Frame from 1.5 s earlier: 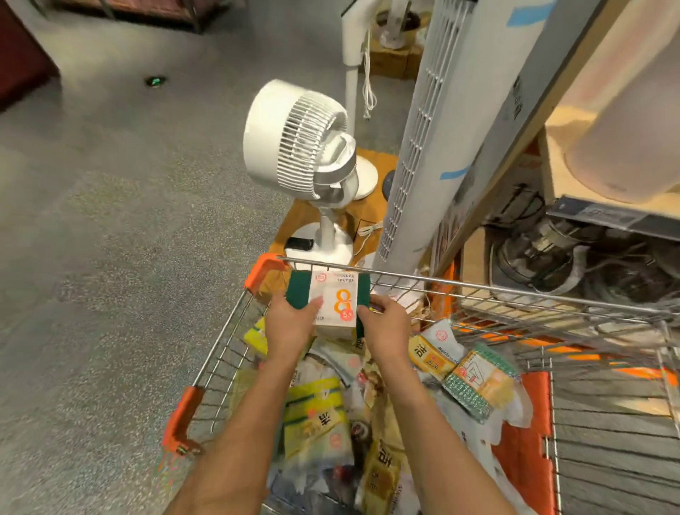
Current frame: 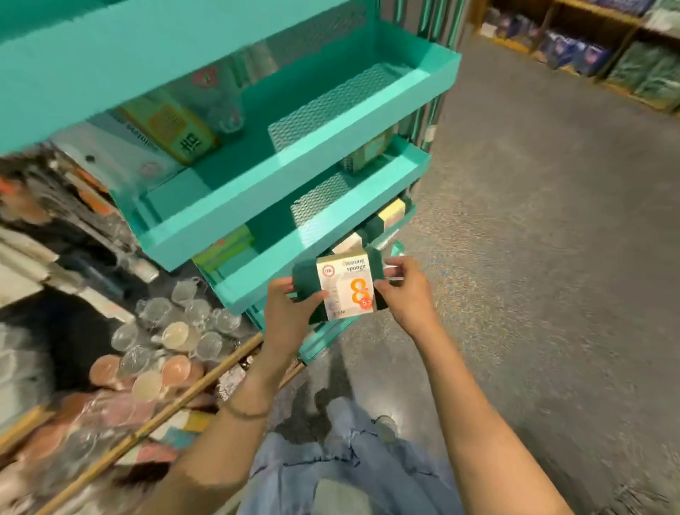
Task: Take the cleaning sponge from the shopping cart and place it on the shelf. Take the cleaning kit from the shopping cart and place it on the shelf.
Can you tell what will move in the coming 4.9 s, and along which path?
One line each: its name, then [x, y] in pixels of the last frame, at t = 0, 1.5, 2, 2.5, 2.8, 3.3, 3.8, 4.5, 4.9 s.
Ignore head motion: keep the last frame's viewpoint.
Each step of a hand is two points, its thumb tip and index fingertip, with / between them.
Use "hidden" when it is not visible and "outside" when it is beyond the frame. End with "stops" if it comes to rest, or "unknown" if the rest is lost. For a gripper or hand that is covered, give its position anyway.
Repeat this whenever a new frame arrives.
dark green cleaning sponge pack: [340, 285] [288, 287] [292, 285] stops
left hand: [323, 290]/[298, 280] [283, 315]/[263, 308] [278, 308]/[267, 305] [291, 313]/[283, 309] [368, 305]/[368, 314] outside outside outside outside
right hand: [378, 279]/[381, 262] [315, 284]/[312, 271] [316, 279]/[314, 249] [335, 295]/[331, 295] [406, 324]/[405, 325] outside outside outside outside

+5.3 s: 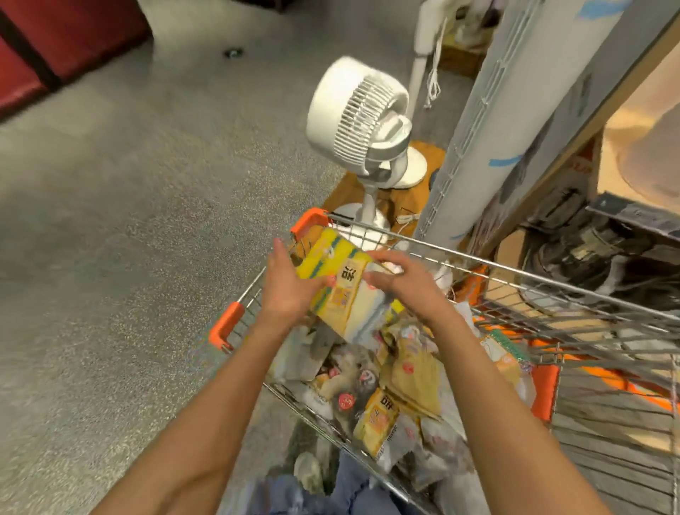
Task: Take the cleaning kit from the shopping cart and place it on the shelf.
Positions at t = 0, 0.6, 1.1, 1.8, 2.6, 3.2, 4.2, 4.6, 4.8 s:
yellow striped sponge pack: [345, 285] outside hidden hidden hidden hidden hidden hidden hidden
left hand: [335, 278]/[287, 239] outside unknown
right hand: [361, 275]/[362, 259] outside unknown

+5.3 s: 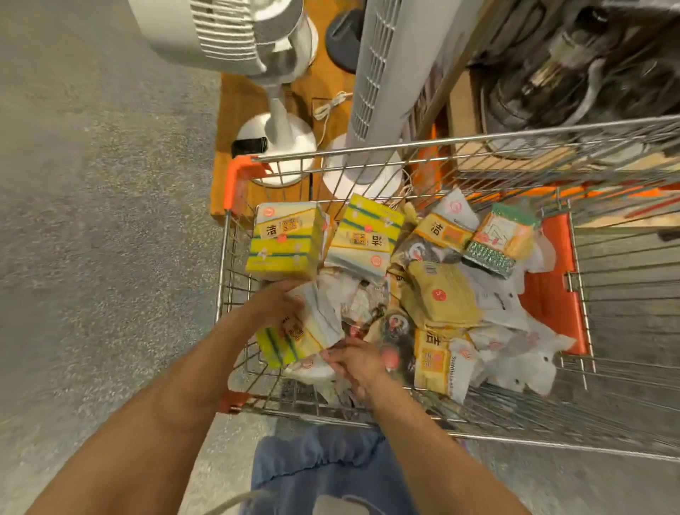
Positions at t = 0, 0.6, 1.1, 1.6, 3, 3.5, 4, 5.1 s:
yellow striped sponge pack: [297, 327] [343, 290] outside outside outside outside outside outside
left hand: [299, 309]/[306, 288] [339, 279]/[320, 264] outside unknown
right hand: [323, 363]/[329, 355] [369, 288]/[377, 268] outside outside outside unknown

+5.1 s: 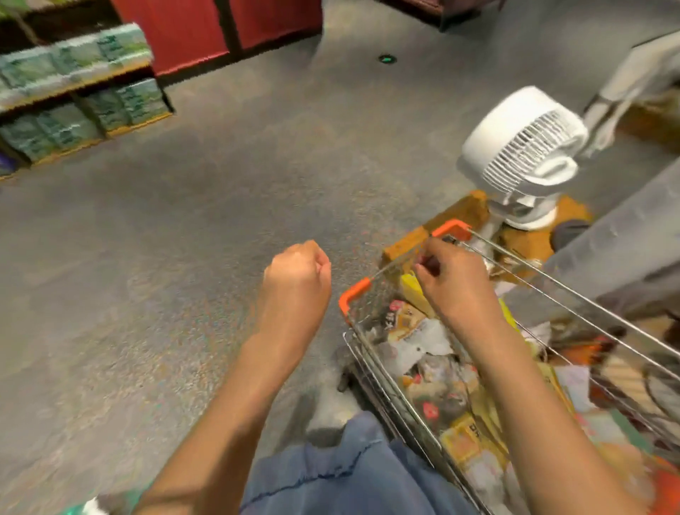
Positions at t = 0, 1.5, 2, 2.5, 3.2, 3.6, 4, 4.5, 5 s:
yellow striped sponge pack: [416, 292] [434, 291] [447, 278] [337, 255] outside outside outside outside outside
left hand: [315, 258]/[318, 267] [439, 276]/[422, 271] [441, 272]/[441, 262] [323, 261]/[308, 243] outside outside outside outside outside
right hand: [415, 267]/[416, 265] [453, 292]/[451, 288] [469, 283]/[474, 269] [362, 268]/[367, 238] outside outside outside outside outside

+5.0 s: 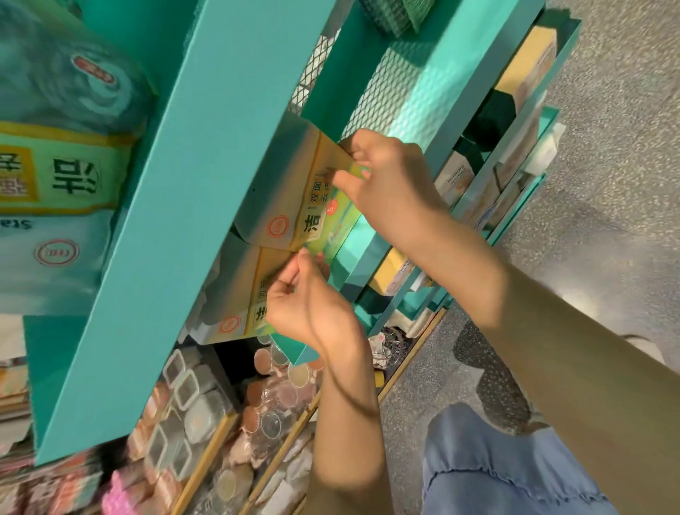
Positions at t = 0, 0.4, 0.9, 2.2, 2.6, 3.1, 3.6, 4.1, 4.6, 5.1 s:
yellow striped sponge pack: [303, 193] [314, 208] stops
right hand: [331, 165]/[339, 161] [379, 153]/[375, 143] unknown

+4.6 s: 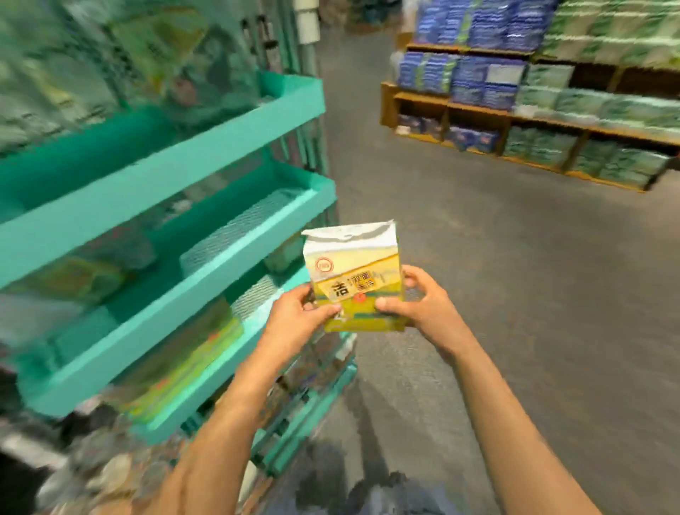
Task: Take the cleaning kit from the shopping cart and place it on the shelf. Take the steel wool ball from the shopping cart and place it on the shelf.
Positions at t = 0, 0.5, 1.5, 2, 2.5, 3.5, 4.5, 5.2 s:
yellow striped sponge pack: [356, 278] [289, 300] [254, 281] [246, 282] [239, 284] hidden hidden hidden
left hand: [343, 314]/[335, 297] [292, 331]/[280, 323] [249, 309]/[254, 321] unknown
right hand: [372, 306]/[385, 274] [316, 310]/[312, 267] [278, 283]/[291, 284] unknown

